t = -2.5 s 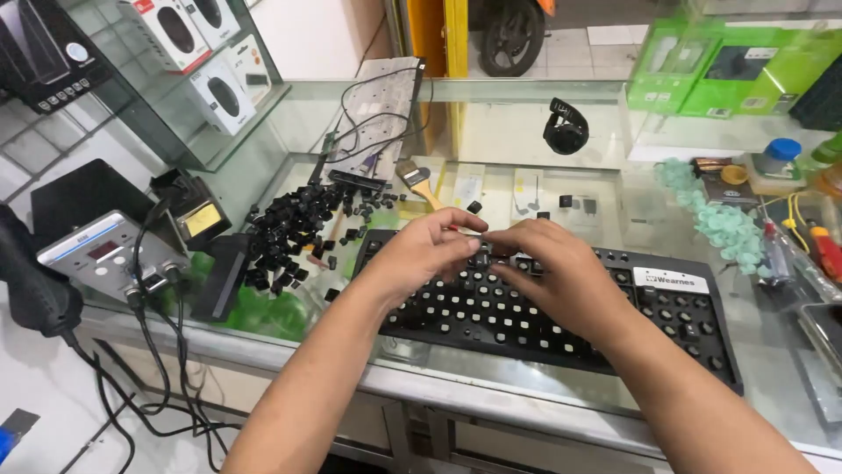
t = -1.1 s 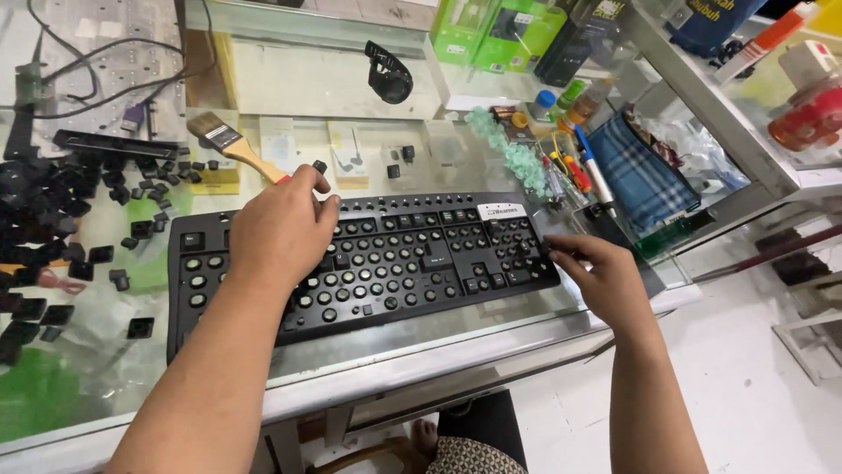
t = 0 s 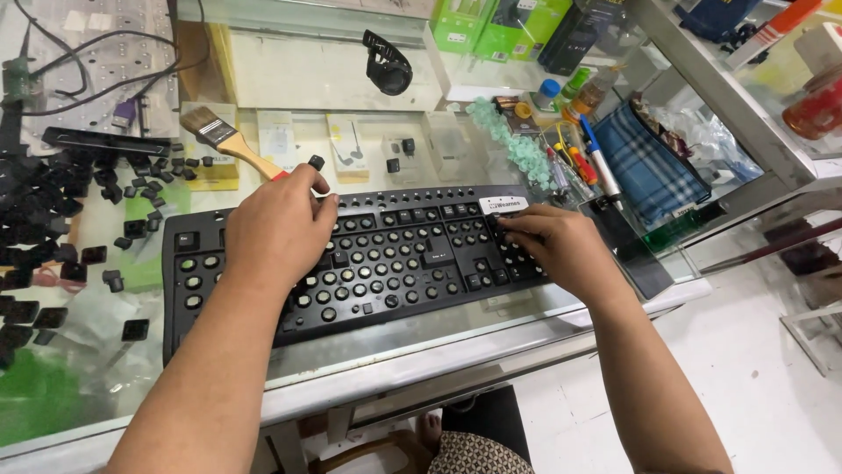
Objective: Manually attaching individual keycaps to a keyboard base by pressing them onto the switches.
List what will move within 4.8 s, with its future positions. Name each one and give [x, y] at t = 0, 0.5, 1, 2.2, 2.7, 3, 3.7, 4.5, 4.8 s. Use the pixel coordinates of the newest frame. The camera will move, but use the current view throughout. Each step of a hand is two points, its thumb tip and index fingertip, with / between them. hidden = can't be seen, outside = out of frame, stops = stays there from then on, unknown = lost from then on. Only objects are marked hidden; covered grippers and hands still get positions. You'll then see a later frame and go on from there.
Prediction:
black keycap: hidden hidden hidden hidden hidden hidden [269, 154] [333, 177] [424, 90]
left hand: [332, 201]/[322, 196] [331, 202]/[322, 197] [330, 203]/[323, 203] [330, 189]/[323, 199] [73, 192]/[113, 178] [53, 201]/[77, 173] [258, 156]/[257, 139] [332, 196]/[321, 180] [296, 186]/[293, 183]
right hand: [508, 234]/[497, 222] [515, 237]/[503, 230] [504, 240]/[497, 230] [508, 235]/[506, 233] [502, 229]/[492, 222] [508, 224]/[500, 214] [337, 174]/[314, 138] [345, 182]/[326, 156] [427, 102]/[432, 80]

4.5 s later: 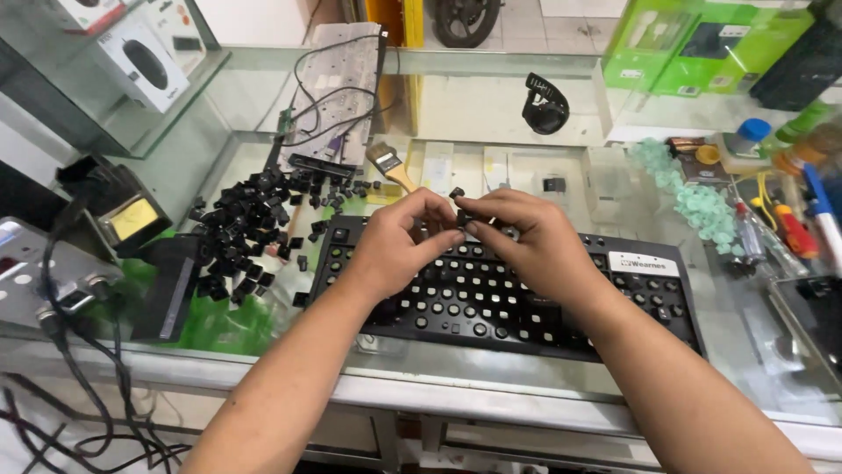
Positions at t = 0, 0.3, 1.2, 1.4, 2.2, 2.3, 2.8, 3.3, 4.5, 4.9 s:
black keycap: [463, 220] [571, 143] [642, 257] [637, 265] [567, 272] [570, 269] [569, 274] [568, 274] hidden hidden
left hand: [460, 236]/[453, 221] [433, 222]/[432, 219] [437, 241]/[436, 235] [437, 240]/[438, 233] [444, 241]/[439, 236] [443, 241]/[439, 237] [441, 243]/[437, 238] [442, 243]/[438, 239] [336, 193]/[313, 191] [362, 183]/[365, 173]
right hand: [472, 226]/[459, 201] [572, 155]/[580, 133] [648, 267]/[644, 248] [647, 271]/[638, 252] [574, 280]/[567, 267] [576, 278]/[569, 261] [574, 276]/[572, 270] [570, 277]/[572, 273] [544, 209]/[546, 206] [513, 251]/[504, 237]

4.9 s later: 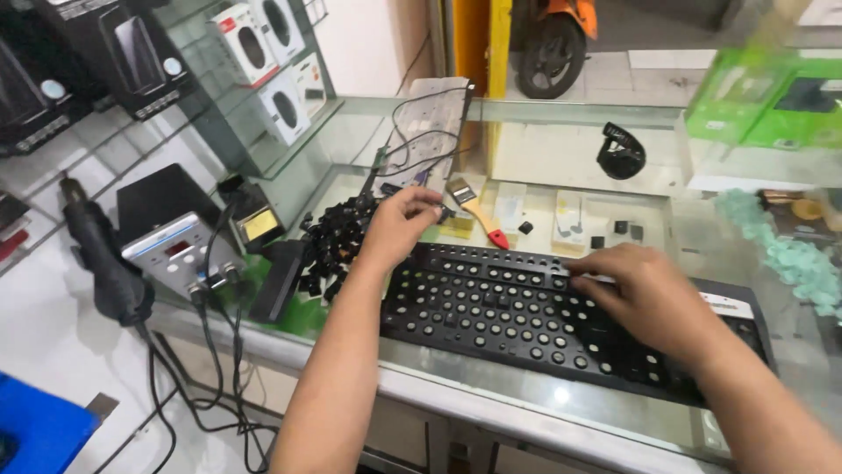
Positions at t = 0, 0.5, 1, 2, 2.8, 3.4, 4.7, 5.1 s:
black keycap: [443, 211] [538, 277] [545, 279] [412, 292] [432, 295] [461, 303] hidden hidden
left hand: [439, 212]/[442, 203] [535, 284]/[535, 266] [538, 292]/[536, 259] [412, 301]/[410, 289] [433, 308]/[433, 293] [462, 316]/[463, 301] [390, 243]/[393, 225] [361, 207]/[361, 198]
right hand: [574, 286]/[567, 272] [553, 304]/[554, 277] [559, 292]/[560, 265] [560, 322]/[549, 275] stops

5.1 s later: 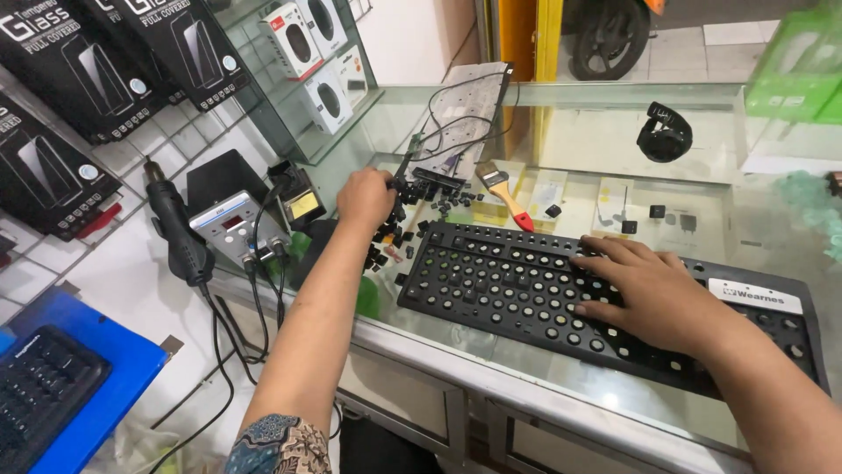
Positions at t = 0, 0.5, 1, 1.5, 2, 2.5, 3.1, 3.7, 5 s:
black keycap: hidden hidden [557, 281] [533, 262] [397, 248] [524, 221] [579, 214] stops
left hand: [391, 192]/[393, 183] [514, 259]/[509, 233] [570, 292]/[566, 269] [529, 269]/[541, 253] [394, 253]/[401, 244] [520, 225]/[529, 218] [533, 188]/[540, 171] [400, 195]/[415, 188] [406, 213]/[419, 209]
right hand: [579, 309]/[572, 261] [565, 280]/[552, 261] [567, 289]/[554, 268] [568, 279]/[558, 247] [576, 290]/[570, 257] [671, 235]/[668, 220] [668, 233]/[667, 218] [657, 237]/[656, 224] [643, 241]/[643, 228]

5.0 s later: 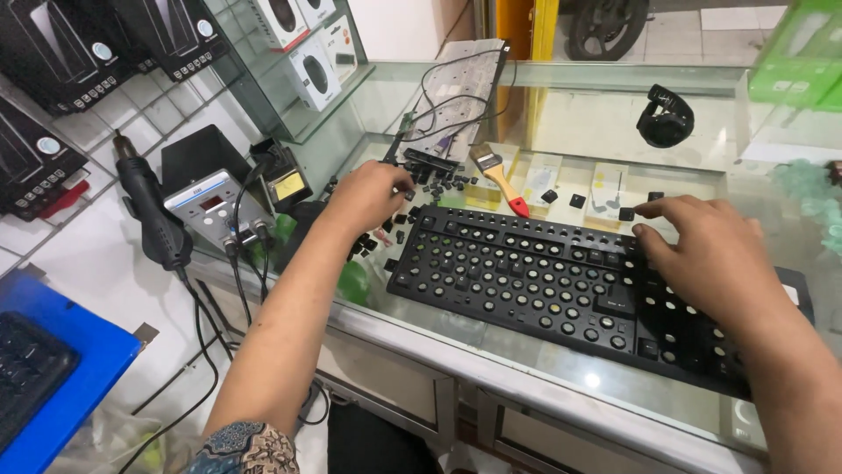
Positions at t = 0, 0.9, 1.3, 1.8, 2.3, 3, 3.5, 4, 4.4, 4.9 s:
black keycap: hidden [595, 232] [624, 228] [632, 189] [615, 188] stops
black keycap: hidden hidden hidden hidden hidden hidden hidden hidden [426, 161] [555, 207]
left hand: [396, 196]/[410, 191] [590, 237]/[595, 225] [572, 217]/[576, 208] [519, 175]/[518, 171] [514, 172]/[515, 169] [512, 174]/[515, 173] [477, 152]/[481, 145] [357, 182]/[373, 182] [420, 162]/[429, 158] [555, 194]/[558, 193]
right hand: [641, 230]/[640, 217] [605, 237]/[601, 221] [627, 235]/[618, 215] [637, 196]/[636, 181] [665, 167]/[648, 160] [648, 197]/[636, 175] [662, 160]/[654, 152] [616, 209]/[612, 190] [592, 217]/[585, 197] [564, 222]/[562, 197]

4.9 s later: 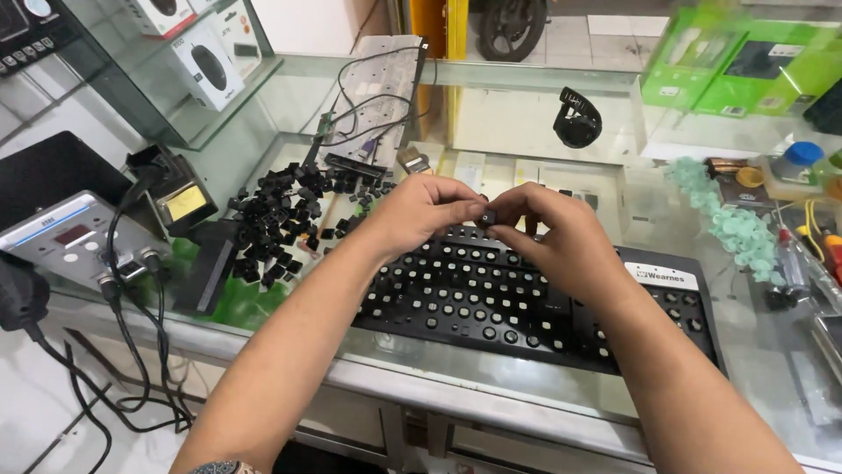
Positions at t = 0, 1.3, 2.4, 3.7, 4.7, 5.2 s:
black keycap: [487, 217] [445, 254] [372, 267] hidden hidden hidden
black keycap: hidden hidden hidden hidden [635, 151] [668, 312]
left hand: [486, 204]/[489, 202] [438, 261]/[445, 251] [369, 269]/[369, 269] [277, 205]/[280, 196] [506, 230]/[507, 212] [498, 256]/[505, 239]
right hand: [496, 231]/[493, 207] [464, 252]/[459, 184] [487, 267]/[473, 227] [490, 266]/[474, 230] [634, 161]/[634, 135] [666, 320]/[662, 300]

